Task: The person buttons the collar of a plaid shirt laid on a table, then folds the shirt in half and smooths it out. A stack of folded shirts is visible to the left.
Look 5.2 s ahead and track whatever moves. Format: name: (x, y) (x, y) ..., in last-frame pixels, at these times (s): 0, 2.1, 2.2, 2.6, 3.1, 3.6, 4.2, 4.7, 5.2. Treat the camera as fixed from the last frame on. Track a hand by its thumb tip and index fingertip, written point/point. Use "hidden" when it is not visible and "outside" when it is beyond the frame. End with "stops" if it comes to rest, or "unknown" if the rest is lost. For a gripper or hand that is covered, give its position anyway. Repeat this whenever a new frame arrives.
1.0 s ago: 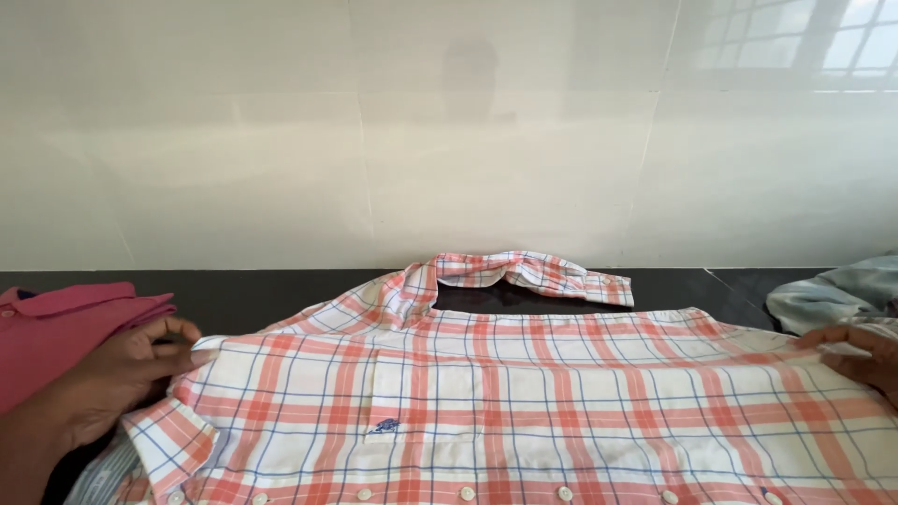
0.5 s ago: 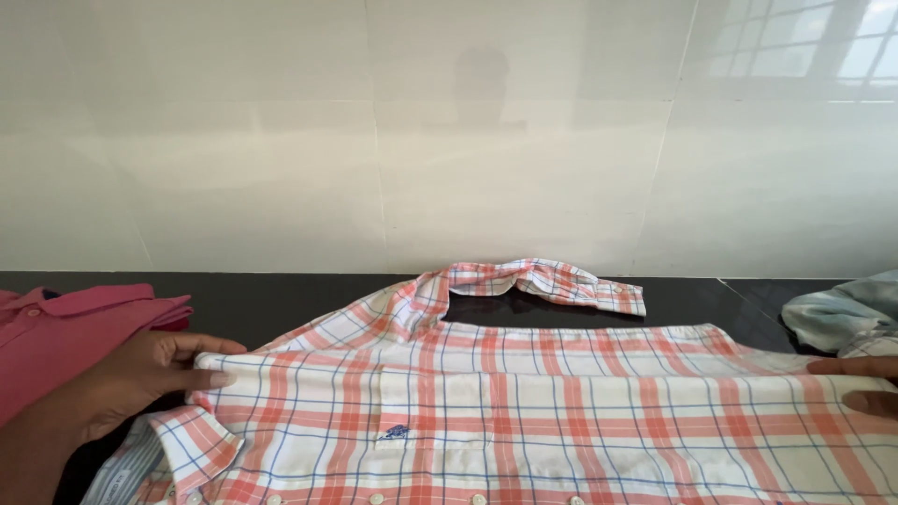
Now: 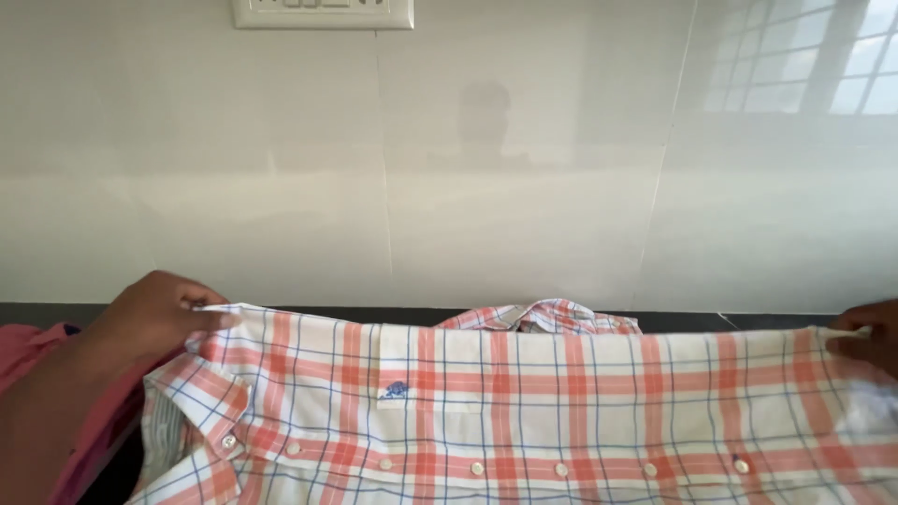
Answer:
white and coral plaid shirt: (505, 414) (487, 417) (493, 413) (493, 378) (513, 409) (495, 397) (503, 416) stops
left hand: (234, 316)/(224, 320) (282, 403)/(292, 374) (274, 401)/(283, 369) (236, 430)/(267, 388) (245, 497)/(308, 449) (219, 490)/(236, 445) (190, 481)/(202, 461) (241, 412)/(228, 426) (264, 389)/(242, 392)

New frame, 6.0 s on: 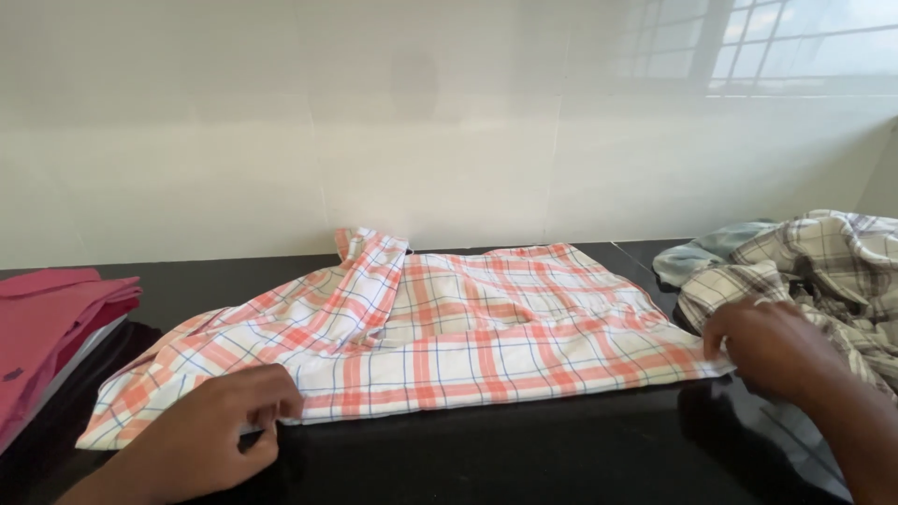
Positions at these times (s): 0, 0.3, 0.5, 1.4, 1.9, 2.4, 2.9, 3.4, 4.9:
white and coral plaid shirt: (428, 339) (434, 341) (435, 341) (424, 344) (425, 334) (419, 323) (427, 328) (426, 331) (415, 325)
left hand: (275, 437)/(287, 423) (186, 311)/(176, 303) (153, 329)/(158, 334) (157, 291)/(135, 292) (221, 343)/(209, 349) (216, 316)/(210, 326) (203, 331)/(164, 367) (184, 348)/(166, 343) (221, 316)/(209, 316)
right hand: (726, 344)/(715, 350) (650, 297)/(644, 289) (619, 304)/(618, 301) (619, 330)/(617, 321) (627, 319)/(638, 308) (617, 285)/(622, 289) (623, 304)/(650, 308) (635, 321)/(654, 318) (609, 284)/(603, 284)

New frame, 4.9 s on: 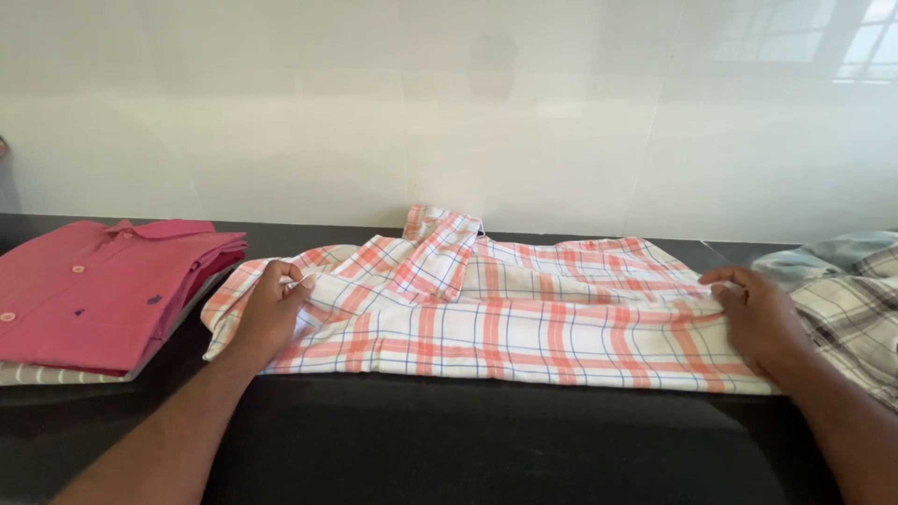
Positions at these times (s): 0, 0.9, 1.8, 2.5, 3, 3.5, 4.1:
left hand: (313, 285)/(302, 285) (454, 308)/(459, 297) (460, 313)/(460, 307) (532, 376)/(531, 341) (530, 384)/(504, 321) (432, 351)/(429, 297) (346, 328)/(315, 273)
right hand: (715, 287)/(706, 287) (729, 323)/(731, 328) (794, 372)/(801, 366) (560, 353)/(547, 325) (620, 360)/(626, 312) (669, 376)/(660, 337) (670, 370)/(669, 329)

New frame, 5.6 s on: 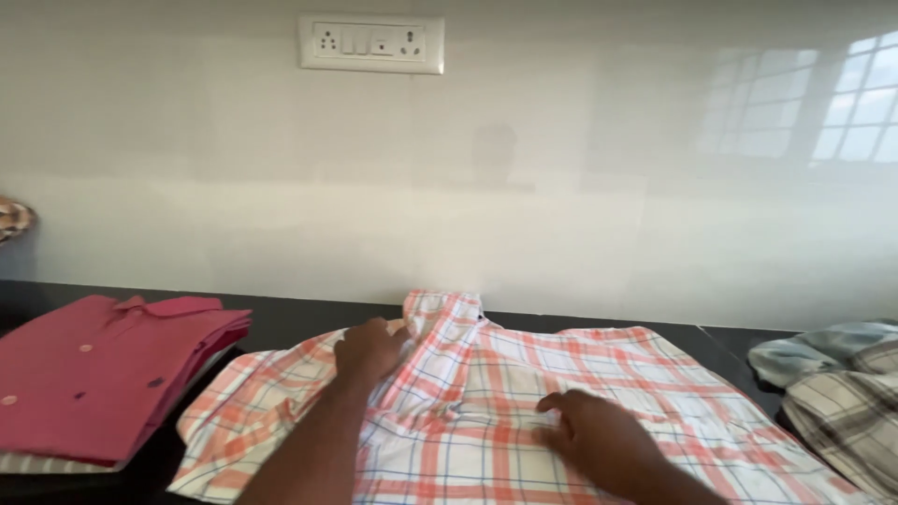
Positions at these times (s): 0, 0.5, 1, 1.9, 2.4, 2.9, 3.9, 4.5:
white and coral plaid shirt: (498, 414) (493, 416) (485, 418) (480, 415) (487, 412) (488, 407) (489, 408) (489, 394)
left hand: (410, 328)/(389, 328) (455, 333)/(483, 301) (368, 424)/(380, 378) (285, 442)/(304, 416) (295, 442)/(285, 424) (273, 444)/(270, 429) (252, 465)/(250, 448) (288, 450)/(289, 429)
right hand: (541, 429)/(549, 414) (536, 434)/(539, 423) (552, 376)/(564, 362) (647, 405)/(693, 433) (605, 415)/(588, 374) (788, 395)/(797, 402) (798, 439)/(809, 424) (780, 418)/(805, 409)

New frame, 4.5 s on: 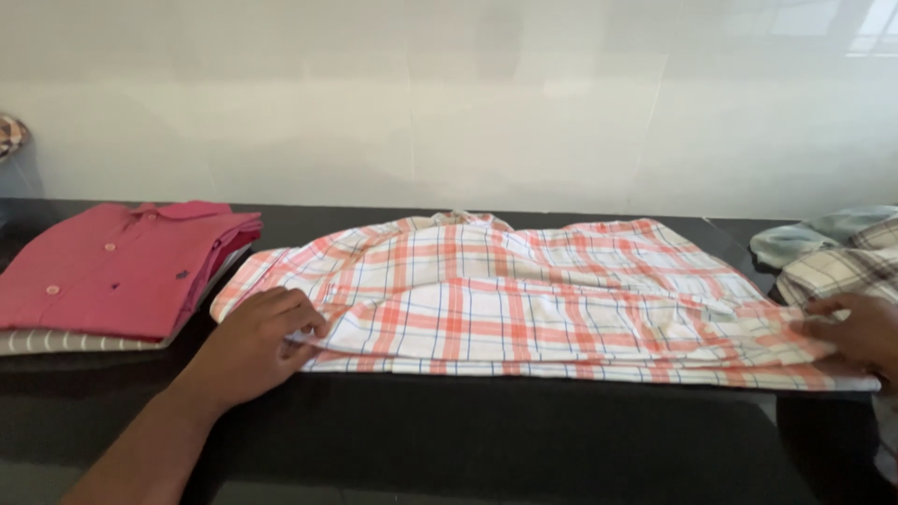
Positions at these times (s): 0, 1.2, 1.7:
left hand: (315, 349)/(314, 331) (408, 325)/(421, 300) (455, 356)/(439, 298)
right hand: (793, 321)/(819, 312) (562, 300)/(565, 277) (496, 346)/(505, 303)

